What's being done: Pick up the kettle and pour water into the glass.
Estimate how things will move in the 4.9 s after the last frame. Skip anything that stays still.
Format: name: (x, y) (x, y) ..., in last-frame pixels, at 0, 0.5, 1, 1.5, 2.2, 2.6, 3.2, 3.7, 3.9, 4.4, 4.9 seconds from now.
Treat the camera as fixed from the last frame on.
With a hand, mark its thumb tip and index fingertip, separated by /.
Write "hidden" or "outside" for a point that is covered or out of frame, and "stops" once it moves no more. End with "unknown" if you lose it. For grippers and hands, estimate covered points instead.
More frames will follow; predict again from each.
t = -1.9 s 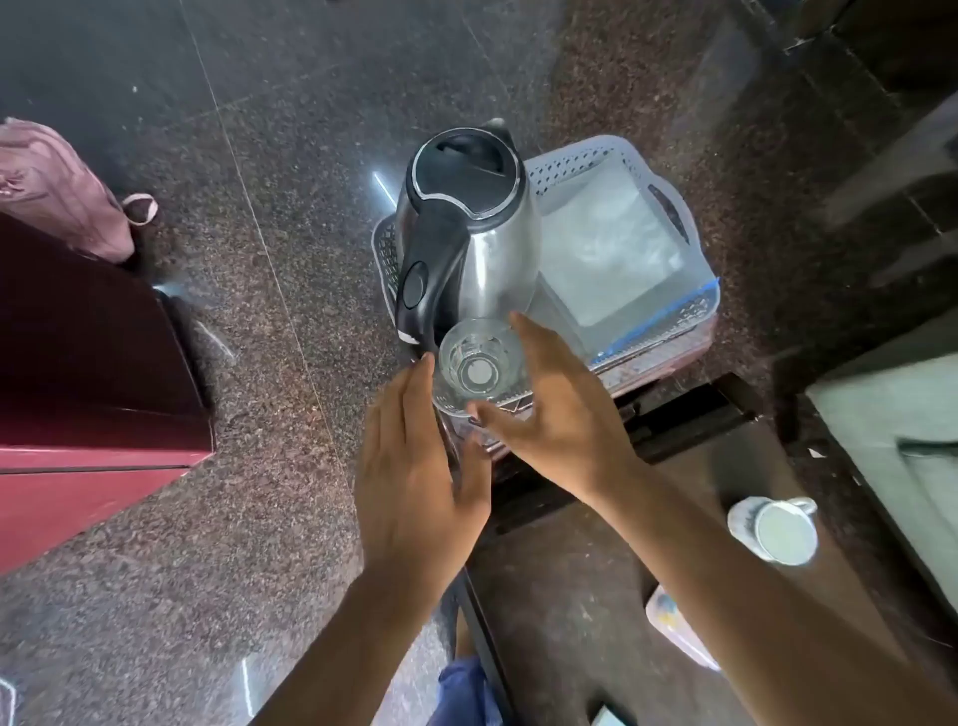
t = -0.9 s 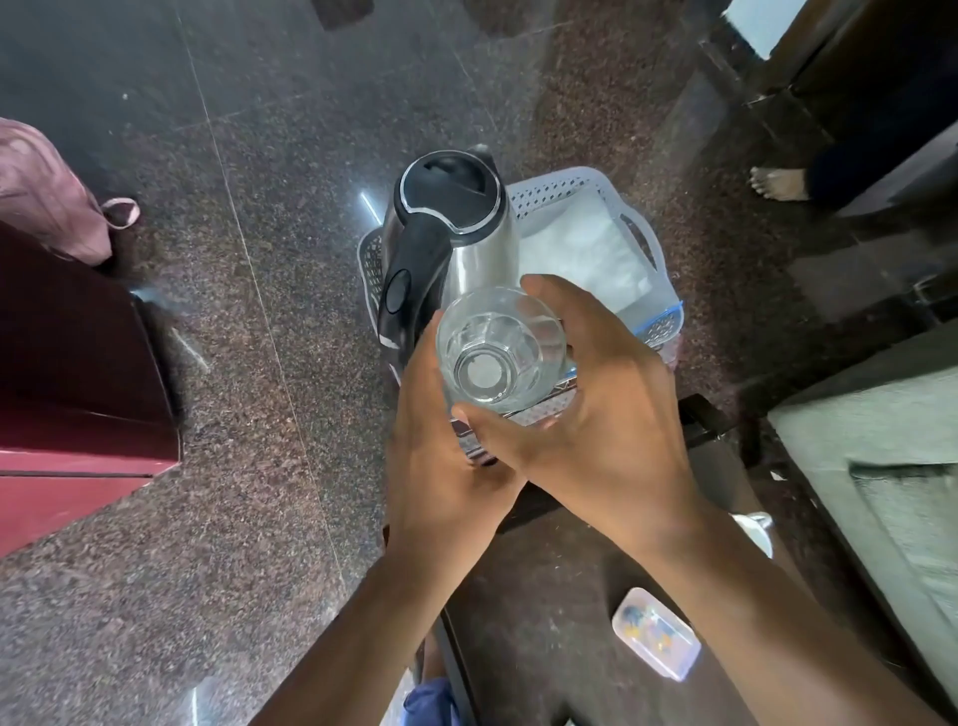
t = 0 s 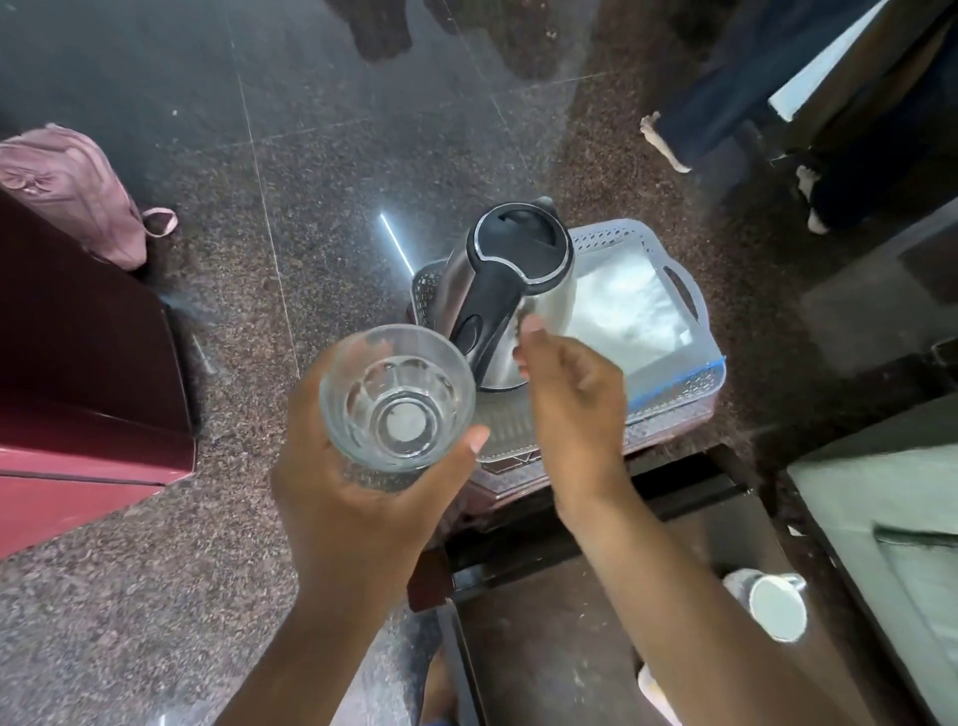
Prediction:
clear drinking glass: (398, 400) (372, 353) (388, 279) (554, 264) outside outside outside outside outside outside outside
steel kettle with black lid and handle: (506, 292) (505, 283) (531, 280) (831, 287) outside hidden outside outside outside outside outside
left hand: (466, 431)/(364, 353) (435, 383)/(347, 302) (456, 313)/(362, 222) (631, 331)/(527, 205) outside outside outside outside outside outside outside
right hand: (531, 323)/(517, 372) (485, 290)/(457, 361) (532, 293)/(507, 386) (937, 323)/(846, 483) unknown

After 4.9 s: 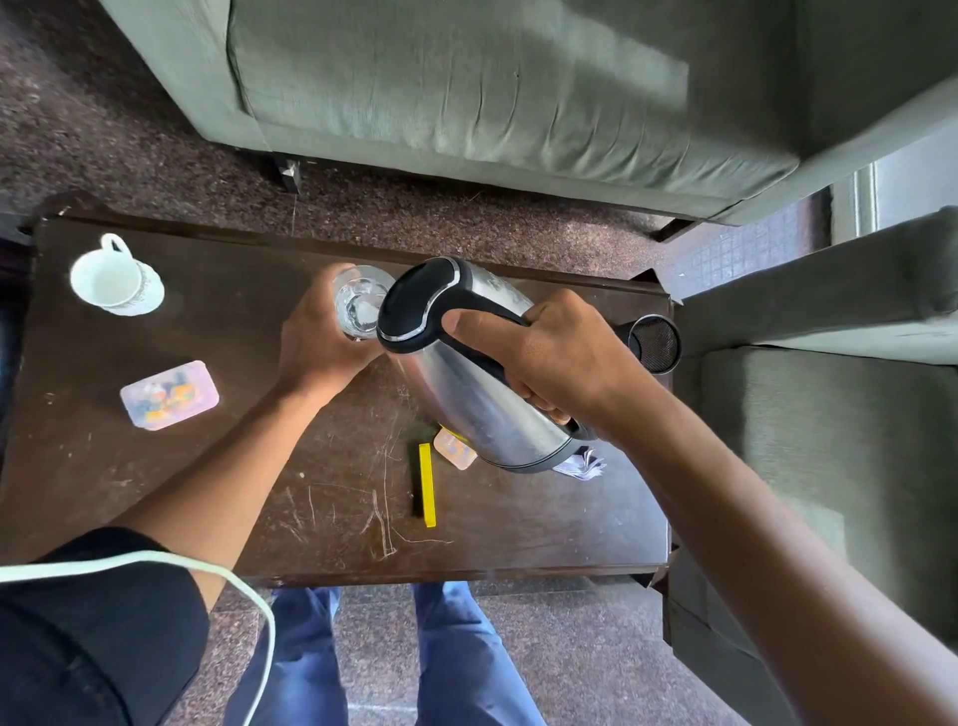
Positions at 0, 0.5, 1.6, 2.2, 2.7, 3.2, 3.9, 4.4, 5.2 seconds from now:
steel kettle with black lid and handle: (474, 362) (479, 368) (486, 382) (483, 373) (476, 370) (474, 371) (459, 324) (487, 276) (495, 265)
left hand: (401, 326)/(356, 269) (401, 325)/(357, 273) (409, 325)/(372, 274) (413, 326)/(374, 274) (412, 319)/(379, 270) (411, 319)/(378, 269) (405, 313)/(360, 264) (397, 323)/(351, 272) (403, 332)/(340, 267)
right hand: (450, 314)/(523, 381) (453, 319)/(525, 386) (453, 333)/(523, 393) (457, 324)/(528, 387) (450, 319)/(519, 382) (457, 326)/(531, 388) (504, 331)/(558, 407) (540, 297)/(562, 394) (538, 286)/(558, 384)

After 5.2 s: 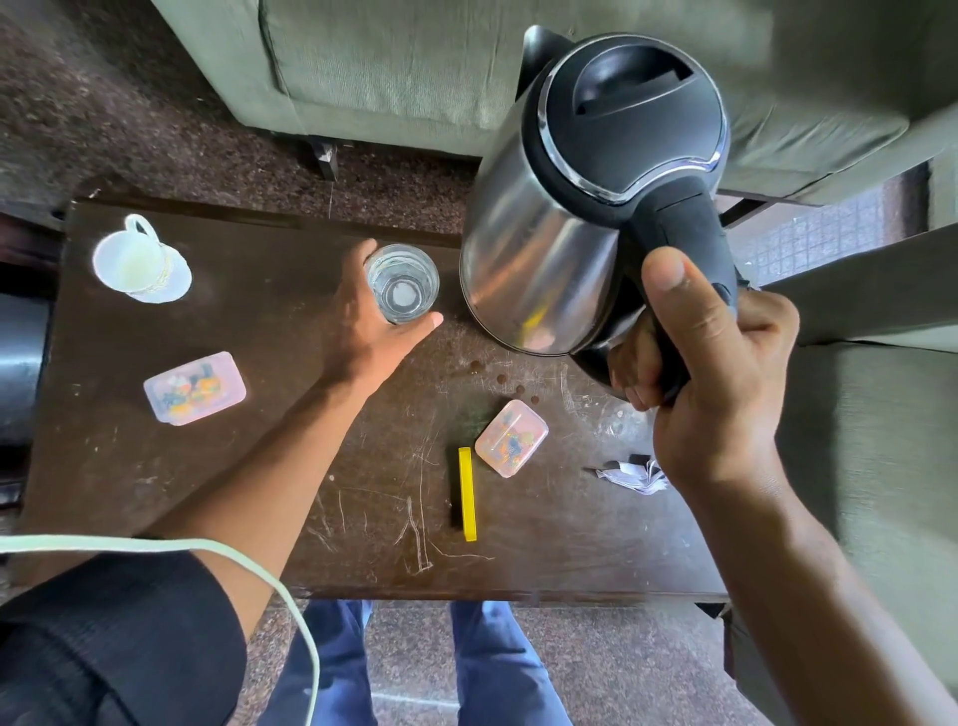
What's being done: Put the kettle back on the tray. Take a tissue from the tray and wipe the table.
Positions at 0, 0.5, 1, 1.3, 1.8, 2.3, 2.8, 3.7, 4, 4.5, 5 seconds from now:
clear drinking glass: (403, 283) (383, 285) stops
steel kettle with black lid and handle: (594, 202) (480, 110) outside outside outside outside outside outside stops
left hand: (443, 322)/(373, 248) (406, 317)/(281, 123) outside outside outside outside outside unknown
right hand: (637, 246)/(650, 384) (486, 99)/(584, 328) unknown

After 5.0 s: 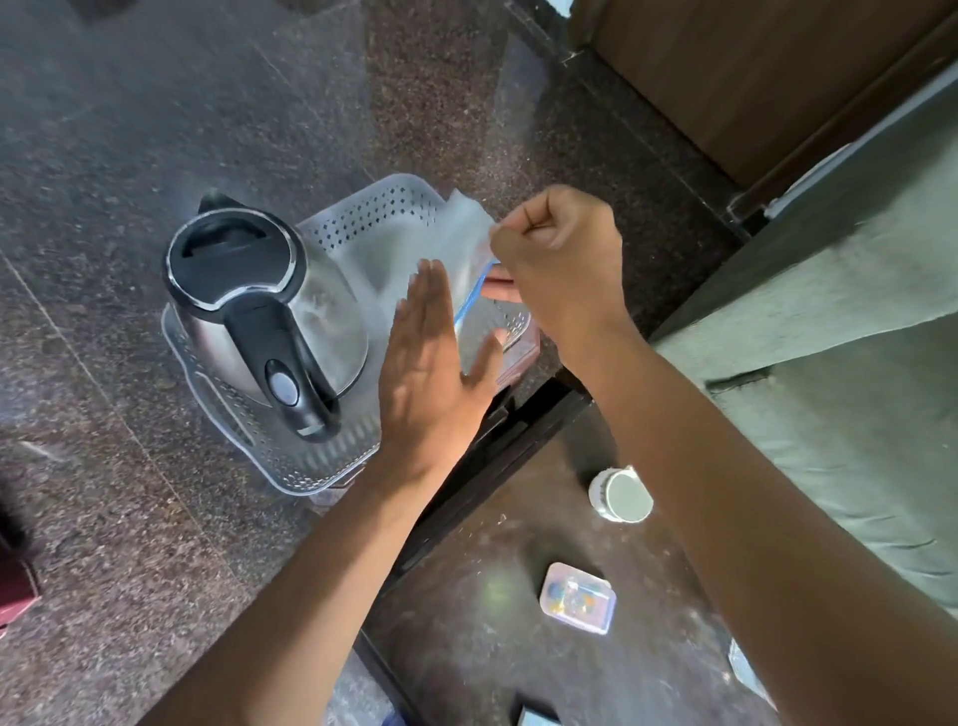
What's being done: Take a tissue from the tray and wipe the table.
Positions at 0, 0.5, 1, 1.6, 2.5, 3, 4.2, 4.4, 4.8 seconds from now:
clear zip bag with blue seal: (449, 257) (660, 293) outside outside outside outside outside outside outside
stack of white tissues: (446, 251) (644, 300) outside outside outside outside outside outside outside
left hand: (493, 324)/(424, 264) (591, 303)/(610, 247) outside outside outside outside outside outside outside
right hand: (506, 244)/(506, 244) (813, 159)/(823, 179) unknown

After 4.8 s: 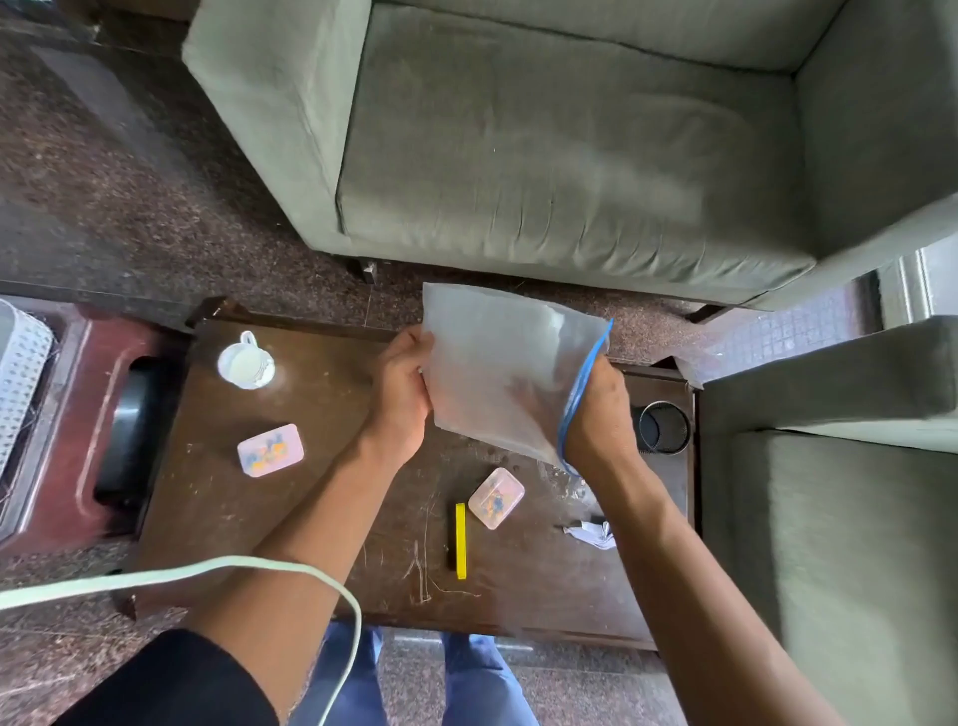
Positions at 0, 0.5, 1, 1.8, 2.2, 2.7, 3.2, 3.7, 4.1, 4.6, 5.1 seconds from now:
clear zip bag with blue seal: (509, 371) (505, 360) (505, 371) (561, 414) (578, 427) (577, 407) (453, 362) (237, 370) (54, 333) outside outside
stack of white tissues: (501, 371) (603, 366) (691, 388) (692, 437) (677, 430) stops
left hand: (442, 344)/(447, 339) (444, 367)/(451, 344) (450, 383)/(454, 360) (510, 413)/(512, 390) (522, 422)/(532, 400) (516, 408)/(524, 383) (371, 365)/(383, 346) (107, 371)/(118, 350) outside outside outside
right hand: (523, 377)/(555, 350) (624, 376)/(658, 413) (727, 411)/(740, 424) (734, 447)/(710, 418) (698, 433)/(671, 406) (691, 398)/(674, 373) (495, 359)/(492, 359) (281, 368)/(265, 355) (105, 346)/(81, 334) outside outside

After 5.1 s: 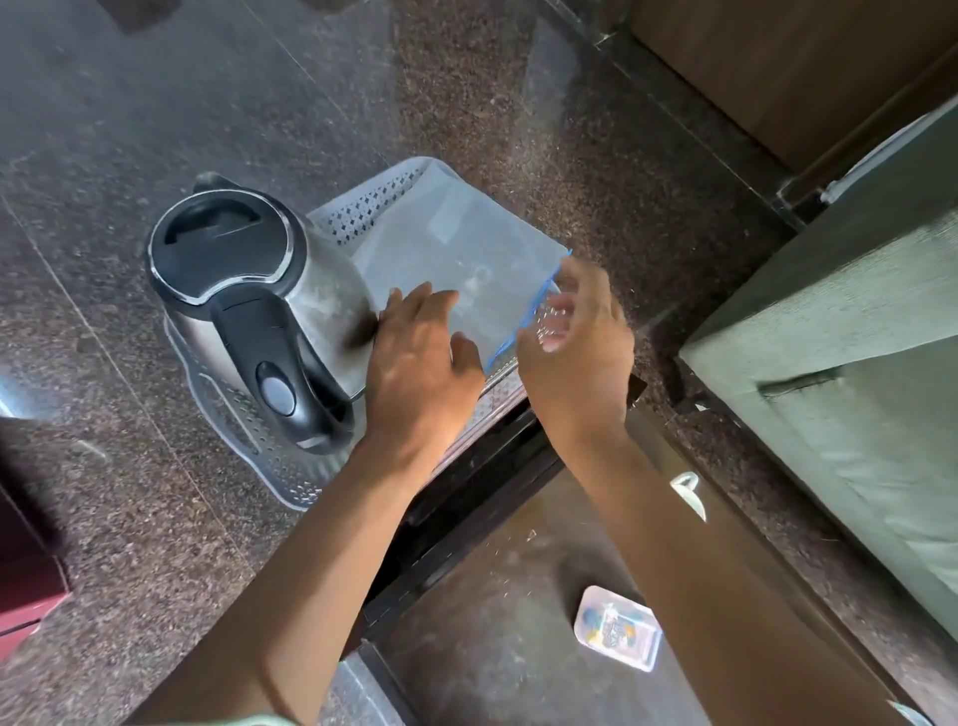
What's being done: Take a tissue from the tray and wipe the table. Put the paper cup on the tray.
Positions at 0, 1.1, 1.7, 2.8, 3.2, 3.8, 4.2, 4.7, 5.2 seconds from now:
smooth white cup with handle: outside outside outside outside outside (748, 593) (645, 498) (604, 439) (488, 250)
white textured mug: (690, 497) (690, 497) (690, 497) (690, 497) (690, 497) (690, 497) (662, 509) (675, 469) (586, 287)
left hand: (448, 345)/(445, 300) (500, 368)/(512, 313) (802, 714)/(842, 691) outside outside (731, 611)/(681, 510) (645, 523)/(587, 432) (612, 468)/(555, 382) (524, 281)/(459, 226)
right hand: (521, 335)/(552, 270) (569, 346)/(563, 302) outside outside outside (850, 575)/(883, 514) (634, 524)/(690, 488) (650, 477)/(711, 451) (549, 310)/(614, 251)

